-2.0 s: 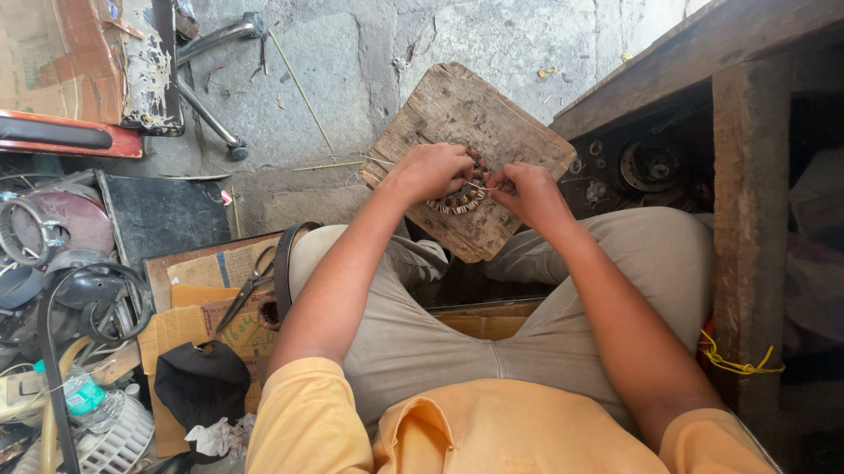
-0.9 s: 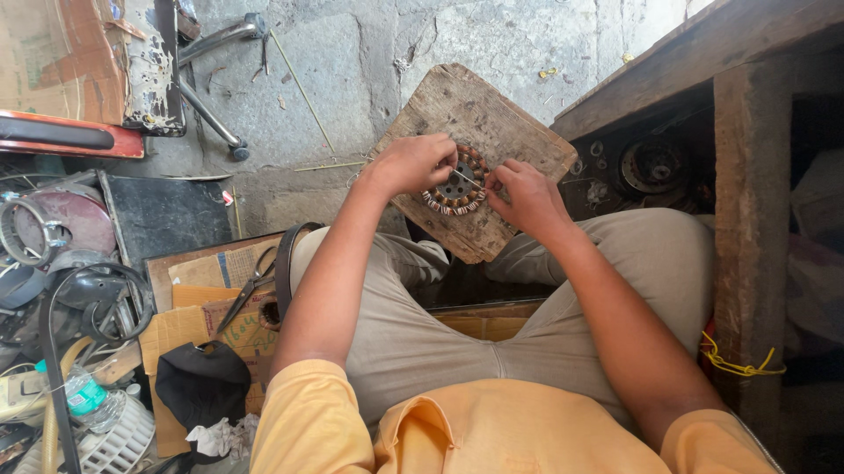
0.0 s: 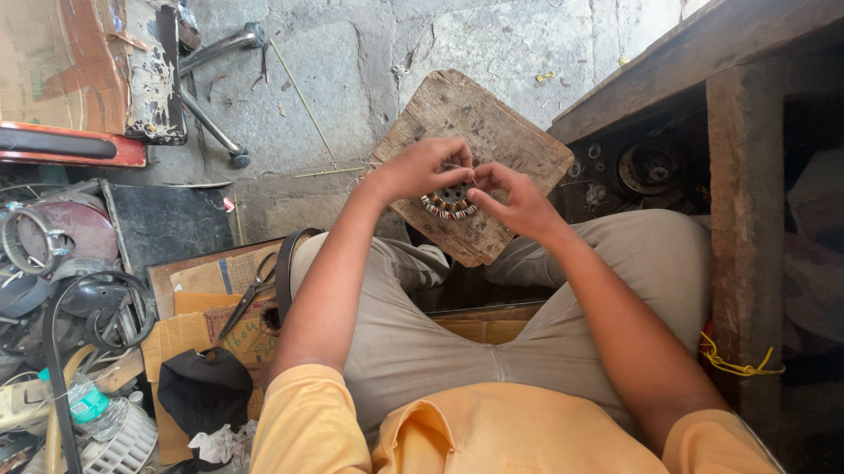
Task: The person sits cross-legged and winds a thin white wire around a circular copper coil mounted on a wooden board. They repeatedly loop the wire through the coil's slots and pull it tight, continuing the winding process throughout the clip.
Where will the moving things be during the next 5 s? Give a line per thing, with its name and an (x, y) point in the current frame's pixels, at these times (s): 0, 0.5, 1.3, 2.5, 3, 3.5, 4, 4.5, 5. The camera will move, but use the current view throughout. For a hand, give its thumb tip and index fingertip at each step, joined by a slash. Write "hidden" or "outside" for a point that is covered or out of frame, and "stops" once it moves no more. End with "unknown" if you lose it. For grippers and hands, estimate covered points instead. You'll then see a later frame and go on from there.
thin white winding string: (472, 175) (508, 134) (539, 134) (558, 147) (560, 144) (558, 135) (492, 152) (559, 131) (552, 161)
left hand: (468, 174)/(462, 166) (469, 147)/(461, 143) (469, 137)/(461, 140) (487, 164)/(479, 159) (485, 158)/(477, 158) (484, 155)/(476, 157) (478, 160)/(474, 158) (467, 149)/(467, 154) (480, 164)/(478, 172)
right hand: (469, 196)/(468, 181) (543, 135)/(535, 142) (595, 140)/(630, 125) (489, 174)/(495, 143) (589, 131)/(599, 112) (598, 123)/(595, 126) (503, 154)/(503, 158) (608, 126)/(601, 129) (496, 174)/(486, 153)

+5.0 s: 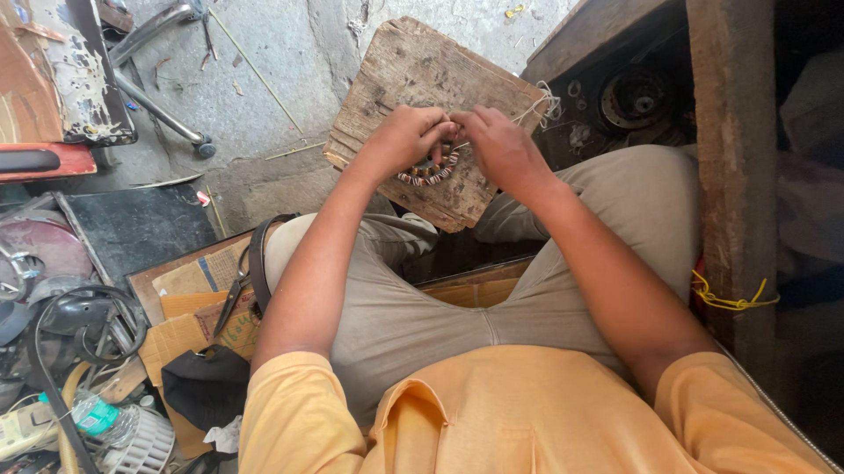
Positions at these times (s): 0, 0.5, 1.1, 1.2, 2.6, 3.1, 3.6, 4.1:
thin white winding string: (527, 112) (473, 136) (469, 139) (473, 137) (465, 140) (370, 146) (438, 139) (441, 137)
left hand: (451, 125)/(451, 134) (443, 121)/(437, 129) (445, 132)/(439, 127) (445, 133)/(439, 128) (438, 137)/(428, 134) (176, 165)/(174, 162) (371, 141)/(371, 123) (401, 130)/(405, 129)
right hand: (468, 135)/(455, 113) (487, 115)/(491, 109) (487, 132)/(492, 130) (490, 130)/(495, 129) (472, 139)/(476, 141) (479, 124)/(490, 147) (476, 107)/(468, 140) (485, 90)/(461, 137)

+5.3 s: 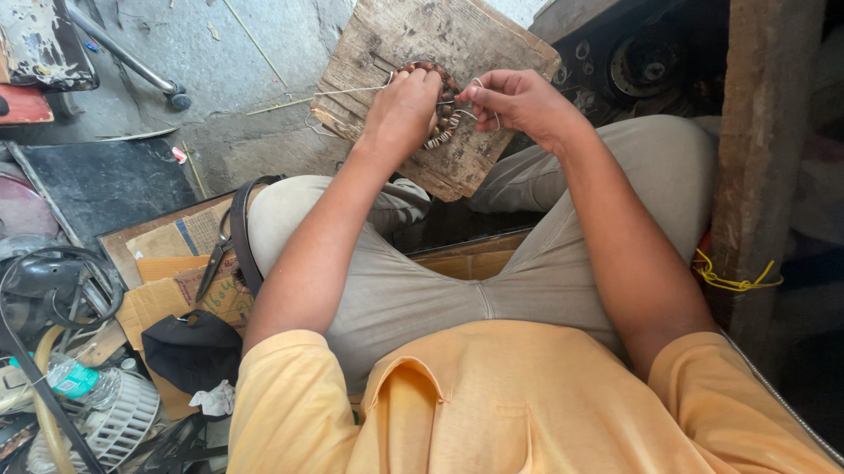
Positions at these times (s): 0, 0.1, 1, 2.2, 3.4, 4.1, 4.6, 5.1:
thin white winding string: (451, 104) (451, 103) (421, 99) (467, 70) (559, 86) (470, 107) (467, 110) (566, 49)
left hand: (431, 105)/(430, 88) (430, 107)/(428, 90) (373, 97)/(371, 102) (426, 54)/(413, 56) (473, 81)/(465, 77) (470, 77)/(459, 76) (463, 74)/(451, 76) (460, 81)/(448, 84)
right hand: (471, 90)/(465, 99) (473, 87)/(467, 96) (468, 108)/(474, 105) (538, 70)/(512, 88) (470, 81)/(472, 59) (474, 84)/(479, 61) (476, 88)/(482, 59) (485, 76)/(491, 47)

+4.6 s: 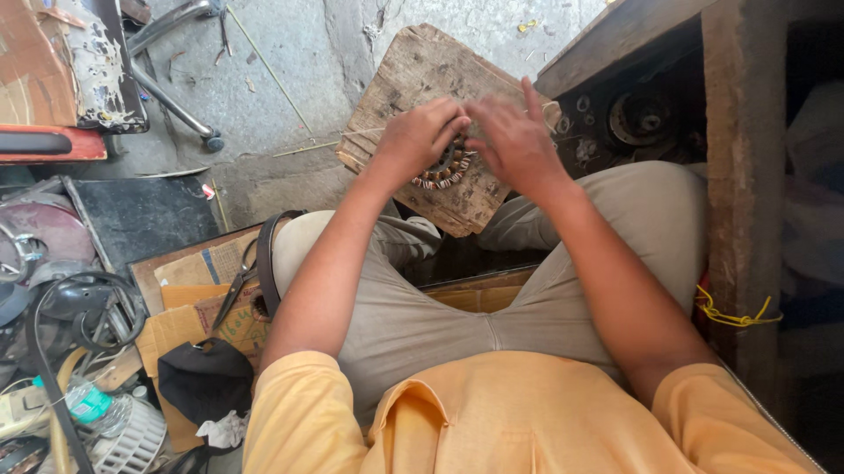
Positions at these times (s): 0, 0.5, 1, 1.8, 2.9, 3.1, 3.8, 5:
thin white winding string: (470, 150) (555, 101) (536, 92) (483, 152) (479, 152) (476, 150) (480, 151) (401, 137)
left hand: (466, 120)/(456, 121) (464, 126)/(453, 128) (457, 122)/(452, 125) (464, 129)/(457, 139) (453, 142)/(445, 136) (453, 142)/(446, 134) (451, 147)/(448, 139) (151, 105)/(153, 96)
right hand: (478, 132)/(483, 108) (486, 122)/(491, 98) (602, 64)/(596, 79) (488, 132)/(487, 126) (499, 138)/(504, 136) (493, 140)/(497, 136) (494, 134)/(495, 129) (486, 144)/(491, 136)

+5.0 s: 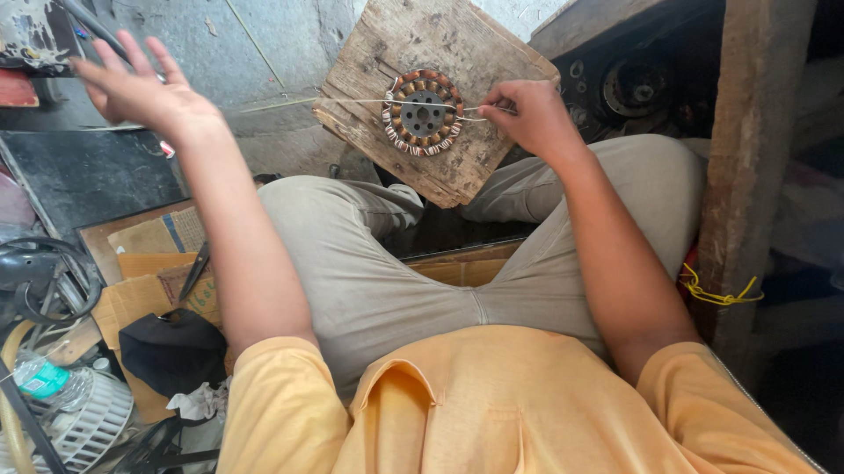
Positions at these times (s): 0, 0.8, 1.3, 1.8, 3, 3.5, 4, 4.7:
thin white winding string: (389, 101) (369, 120) (459, 114) (366, 78) (422, 107) (461, 121) (446, 114) (410, 102)
left hand: (92, 49)/(94, 39) (445, 111)/(451, 93) (441, 114)/(441, 94) (208, 11)/(203, 10) (347, 99)/(345, 103) (437, 109)/(440, 93) (424, 119)/(420, 99) (341, 91)/(326, 99)
right hand: (481, 113)/(486, 105) (471, 115)/(475, 105) (470, 117)/(475, 108) (471, 114)/(479, 117) (474, 93)/(467, 120) (474, 89)/(467, 121) (474, 90)/(467, 122) (473, 107)/(476, 111)

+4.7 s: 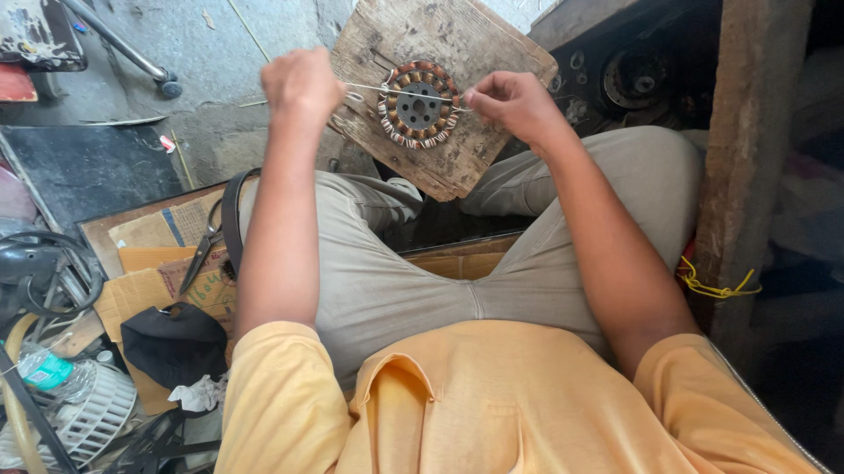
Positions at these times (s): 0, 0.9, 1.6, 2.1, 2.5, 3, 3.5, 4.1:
thin white winding string: (402, 92) (447, 103) (434, 112) (431, 109) (428, 111) (437, 108) (462, 50) (502, 63)
left hand: (333, 83)/(318, 91) (419, 93)/(424, 89) (405, 113)/(404, 110) (402, 108)/(396, 103) (401, 114)/(394, 112) (432, 111)/(421, 98) (400, 28)/(390, 33) (446, 58)/(437, 57)
right hand: (466, 97)/(469, 101) (471, 99)/(475, 95) (464, 111)/(463, 103) (464, 113)/(465, 108) (459, 112)/(466, 106) (440, 124)/(441, 104) (508, 69)/(502, 83) (542, 54)/(524, 23)

